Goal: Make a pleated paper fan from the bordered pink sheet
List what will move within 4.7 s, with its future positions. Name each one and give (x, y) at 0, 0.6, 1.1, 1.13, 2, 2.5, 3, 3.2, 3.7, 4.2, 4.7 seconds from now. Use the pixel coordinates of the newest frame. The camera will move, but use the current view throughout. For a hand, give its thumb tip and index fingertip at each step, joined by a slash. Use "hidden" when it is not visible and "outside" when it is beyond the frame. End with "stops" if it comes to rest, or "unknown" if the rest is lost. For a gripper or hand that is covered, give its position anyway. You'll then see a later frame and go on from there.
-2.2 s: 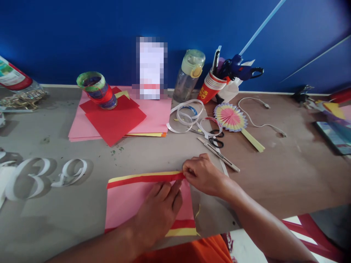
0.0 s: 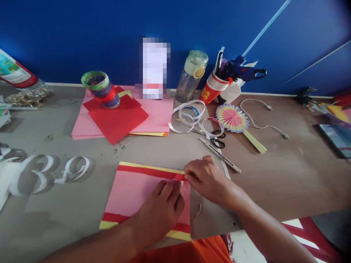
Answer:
left hand: (177, 204)/(181, 193) (176, 206)/(182, 194) (175, 203)/(180, 193) (175, 203)/(180, 193) (175, 202)/(180, 193) (175, 202)/(178, 194) (175, 204)/(179, 193) (174, 202)/(178, 194) (174, 201)/(179, 194) (176, 200)/(179, 193) (174, 198)/(179, 193)
right hand: (189, 173)/(189, 179) (189, 174)/(191, 180) (190, 173)/(191, 179) (190, 173)/(192, 179) (189, 173)/(190, 178) (192, 174)/(190, 177) (192, 176)/(192, 177) (192, 176)/(192, 176) (193, 177)/(194, 175) (194, 176)/(190, 177) (194, 184)/(190, 187)

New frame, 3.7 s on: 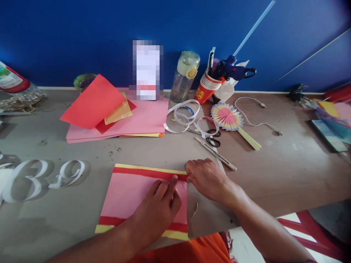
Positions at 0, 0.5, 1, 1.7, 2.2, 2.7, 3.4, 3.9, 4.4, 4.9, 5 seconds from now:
pink sheet with red and yellow borders: (142, 199) (142, 199) (142, 200) (144, 200) (139, 193) (138, 179) (155, 200) (148, 195) stops
black-handled scissors: (209, 137) (209, 137) (209, 137) (209, 137) (209, 137) (209, 137) (208, 136) (207, 134) (220, 135) (207, 149) (206, 152)
white tape backing strip: (221, 167) (221, 167) (221, 167) (221, 167) (221, 167) (221, 167) (221, 167) (221, 167) (221, 167) (200, 170) (197, 172)
left hand: (171, 201)/(175, 194) (173, 200)/(176, 193) (171, 198)/(176, 193) (171, 192)/(174, 192) (181, 191)/(184, 190) (175, 165)/(180, 166) (178, 161)/(176, 165) (174, 157)/(171, 161) (172, 157)/(171, 161) (170, 157)/(169, 161) (168, 157)/(168, 160)
right hand: (189, 176)/(190, 174) (190, 175)/(186, 176) (190, 183)/(186, 187) (195, 167)/(188, 169) (188, 183)/(185, 178) (209, 156)/(203, 157) (216, 139)/(209, 135) (217, 139)/(210, 131) (225, 139)/(217, 134) (215, 164)/(202, 145) (215, 167)/(200, 144)

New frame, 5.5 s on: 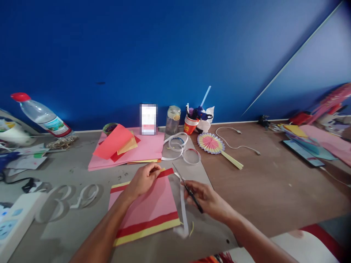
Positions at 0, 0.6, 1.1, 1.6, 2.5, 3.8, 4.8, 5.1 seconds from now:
black-handled scissors: (186, 187) (176, 192) (175, 192) (174, 191) (174, 190) (177, 183) (209, 171) (209, 171)
right hand: (184, 200)/(179, 189) (175, 198)/(172, 193) (174, 198)/(169, 194) (173, 196)/(167, 191) (173, 197)/(168, 192) (179, 186)/(173, 186) (182, 172)/(180, 166) (169, 165)/(171, 172)

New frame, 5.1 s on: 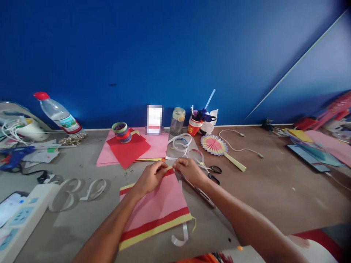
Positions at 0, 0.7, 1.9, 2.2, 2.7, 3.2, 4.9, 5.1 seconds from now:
pink sheet with red and yellow borders: (155, 204) (156, 191) (151, 189) (150, 189) (152, 187) (139, 144) (149, 159) (157, 165)
slim silver craft knife: (200, 193) (200, 193) (192, 184) (196, 168) (209, 153) stops
left hand: (169, 168)/(168, 171) (156, 154)/(155, 156) (148, 152)/(147, 153) (147, 152)/(146, 153) (146, 152)/(144, 153) (112, 130)/(108, 127) (127, 138)/(121, 136) (135, 143)/(132, 141)
right hand: (173, 164)/(175, 170) (186, 180)/(182, 170) (195, 188)/(191, 178) (203, 174)/(197, 166) (177, 173)/(175, 173) (194, 157)/(192, 142) unknown

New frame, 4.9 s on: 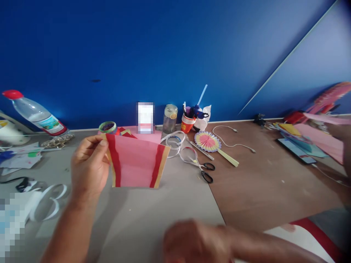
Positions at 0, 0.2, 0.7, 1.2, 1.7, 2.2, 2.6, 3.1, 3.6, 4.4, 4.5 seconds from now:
pink sheet with red and yellow borders: (136, 162) (145, 168) (157, 132) (162, 192) (162, 190) (161, 192) (160, 191) (159, 188) stops
left hand: (109, 141)/(103, 139) (120, 145)/(117, 143) (116, 142)/(116, 140) (134, 226)/(148, 217) (140, 224)/(147, 222) (141, 226)/(148, 228) (142, 224)/(148, 225) (143, 218)/(145, 221) (143, 219)/(146, 223) (145, 222)/(153, 221) (147, 225)/(154, 224)

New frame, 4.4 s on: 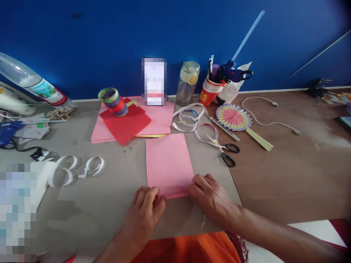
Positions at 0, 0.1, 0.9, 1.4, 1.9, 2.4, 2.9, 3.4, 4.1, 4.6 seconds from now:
pink sheet with red and yellow borders: (169, 166) (169, 166) (170, 166) (170, 166) (170, 166) (170, 166) (169, 166) (170, 166) (170, 172) (174, 220)
left hand: (155, 200)/(163, 198) (156, 203)/(164, 201) (163, 222)/(165, 205) (167, 225)/(165, 203) (175, 223)/(173, 199) (172, 223)/(166, 200) (160, 208)/(165, 199) (154, 201)/(162, 198) (151, 207)/(159, 208) (154, 204)/(152, 206)
right hand: (192, 189)/(193, 196) (190, 193)/(192, 198) (199, 203)/(188, 197) (195, 203)/(186, 196) (191, 204)/(178, 193) (201, 203)/(189, 195) (196, 192)/(194, 199) (195, 193)/(196, 200) (200, 195)/(200, 203) (204, 211)/(200, 211)

